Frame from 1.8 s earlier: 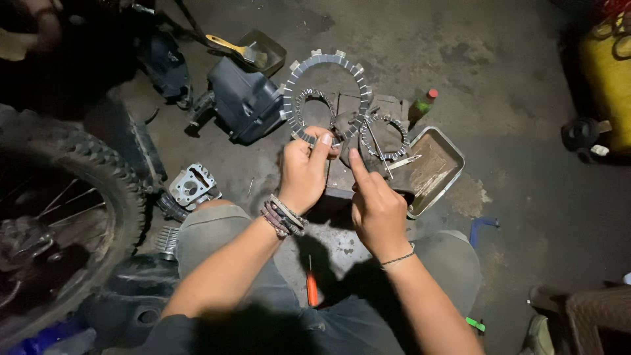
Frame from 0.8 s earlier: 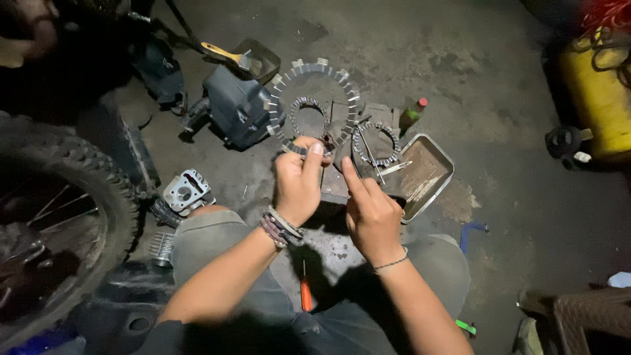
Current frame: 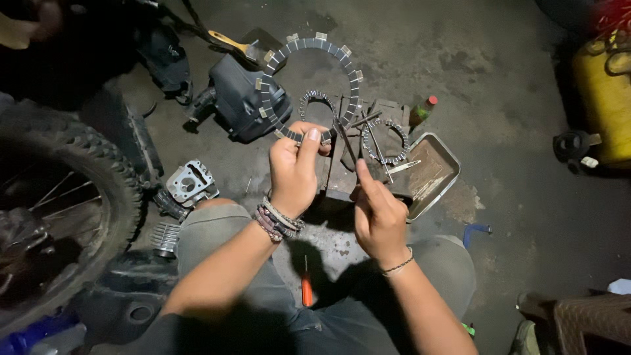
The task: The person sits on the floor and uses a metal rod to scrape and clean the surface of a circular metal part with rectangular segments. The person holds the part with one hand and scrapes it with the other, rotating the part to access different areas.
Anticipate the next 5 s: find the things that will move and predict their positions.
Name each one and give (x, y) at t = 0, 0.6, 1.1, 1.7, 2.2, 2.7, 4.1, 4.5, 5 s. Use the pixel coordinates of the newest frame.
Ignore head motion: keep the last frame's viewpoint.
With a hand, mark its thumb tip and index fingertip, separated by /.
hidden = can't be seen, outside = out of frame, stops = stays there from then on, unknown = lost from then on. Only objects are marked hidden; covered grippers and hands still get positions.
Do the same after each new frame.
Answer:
segmented clutch friction plate: (310, 90) (332, 103) (335, 104) (320, 97) (278, 75) (303, 86) (282, 71) (303, 85) (312, 92)
left hand: (314, 129)/(328, 135) (330, 141)/(341, 151) (334, 143)/(343, 155) (321, 135)/(333, 149) (288, 115)/(301, 119) (307, 123)/(321, 128) (289, 113)/(303, 116) (308, 123)/(321, 128) (316, 128)/(329, 140)
right hand: (364, 192)/(358, 163) (368, 191)/(358, 159) (370, 191)/(359, 157) (368, 194)/(355, 162) (367, 199)/(353, 168) (363, 194)/(350, 165) (359, 194)/(346, 168) (364, 194)/(352, 165) (364, 192)/(349, 160)

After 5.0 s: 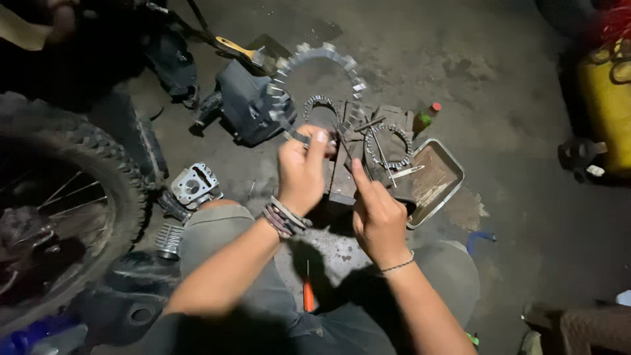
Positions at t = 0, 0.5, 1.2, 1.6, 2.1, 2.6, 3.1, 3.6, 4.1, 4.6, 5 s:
segmented clutch friction plate: (317, 96) (307, 88) (304, 87) (305, 88) (326, 101) (340, 109) (285, 78) (308, 88) (338, 109) (284, 75) (294, 81)
left hand: (320, 131)/(333, 143) (310, 127)/(324, 131) (310, 124)/(323, 129) (309, 124)/(323, 129) (324, 137)/(334, 146) (337, 145)/(345, 157) (292, 117)/(307, 121) (310, 125)/(325, 130) (336, 143)/(345, 155) (293, 113)/(307, 118) (300, 118)/(314, 123)

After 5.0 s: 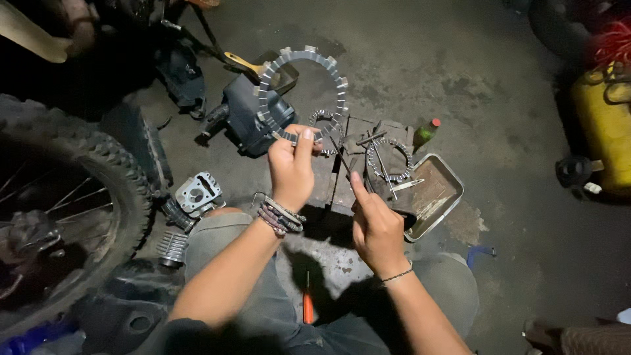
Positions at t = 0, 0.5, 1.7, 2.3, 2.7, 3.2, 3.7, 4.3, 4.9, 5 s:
segmented clutch friction plate: (302, 97) (315, 104) (331, 117) (288, 87) (309, 95) (313, 99) (330, 113) (285, 85) (318, 102) (316, 101)
rusty flat metal rod: (350, 172) (357, 166) (351, 158) (346, 172) (350, 171) (350, 169) (354, 163) (351, 171) stops
left hand: (307, 131)/(319, 136) (317, 138)/(330, 144) (329, 150)/(339, 158) (293, 124)/(307, 131) (312, 132)/(325, 139) (315, 136)/(329, 143) (327, 146)/(338, 157) (294, 123)/(306, 127) (320, 136)/(333, 142) (319, 136)/(331, 142)

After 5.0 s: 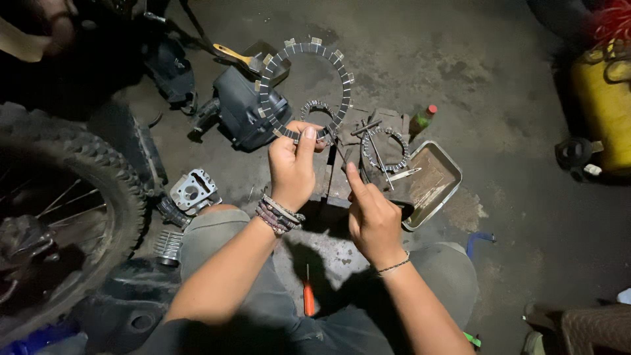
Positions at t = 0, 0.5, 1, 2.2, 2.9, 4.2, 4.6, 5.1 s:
segmented clutch friction plate: (305, 92) (334, 109) (260, 71) (302, 92) (332, 96) (311, 102) (307, 105) (349, 122)
rusty flat metal rod: (347, 162) (353, 150) (344, 164) (344, 159) (372, 158) (324, 177) (377, 165) (382, 167)
left hand: (309, 128)/(322, 134) (331, 144)/(341, 156) (273, 110)/(287, 115) (308, 130)/(319, 136) (314, 125)/(324, 123) (311, 124)/(321, 128) (305, 125)/(317, 128) (336, 143)/(341, 148)
right hand: (361, 197)/(348, 167) (364, 190)/(355, 155) (360, 200)/(346, 170) (358, 196)/(346, 166) (373, 190)/(371, 162) (346, 211)/(327, 181) (374, 185)/(389, 152) (371, 162)/(372, 150)

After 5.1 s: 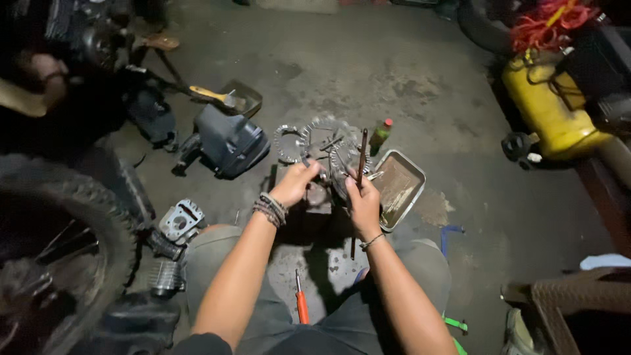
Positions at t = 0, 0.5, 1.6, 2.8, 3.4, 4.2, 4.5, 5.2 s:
segmented clutch friction plate: (328, 147) (348, 130) (338, 121) (341, 106) stops
rusty flat metal rod: (359, 183) (369, 166) (360, 152) (369, 141) stops
left hand: (318, 165)/(323, 169) (286, 140)/(295, 140) (315, 141)/(316, 144) (325, 132)/(328, 136) (323, 131)/(327, 136) (323, 131)/(329, 137) stops
right hand: (349, 179)/(350, 169) (360, 150)/(352, 150) (351, 140)/(344, 140) (361, 129)/(359, 130) stops

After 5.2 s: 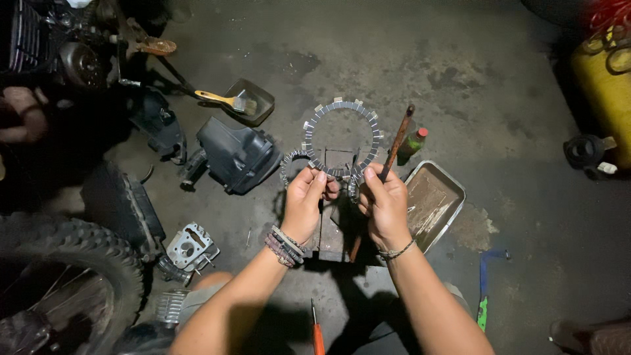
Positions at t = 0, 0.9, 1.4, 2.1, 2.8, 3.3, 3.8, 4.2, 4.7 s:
segmented clutch friction plate: (341, 138) (342, 138) (342, 138) (342, 139) (343, 139) (342, 139) (343, 138) (344, 139) (329, 146)
right hand: (368, 168)/(365, 168) (369, 169)/(364, 168) (368, 169)/(363, 168) (368, 168)/(364, 168) (368, 169)/(364, 169) (368, 168)/(365, 169) (368, 168)/(365, 168) (367, 169)/(364, 168) (353, 176)/(353, 175)

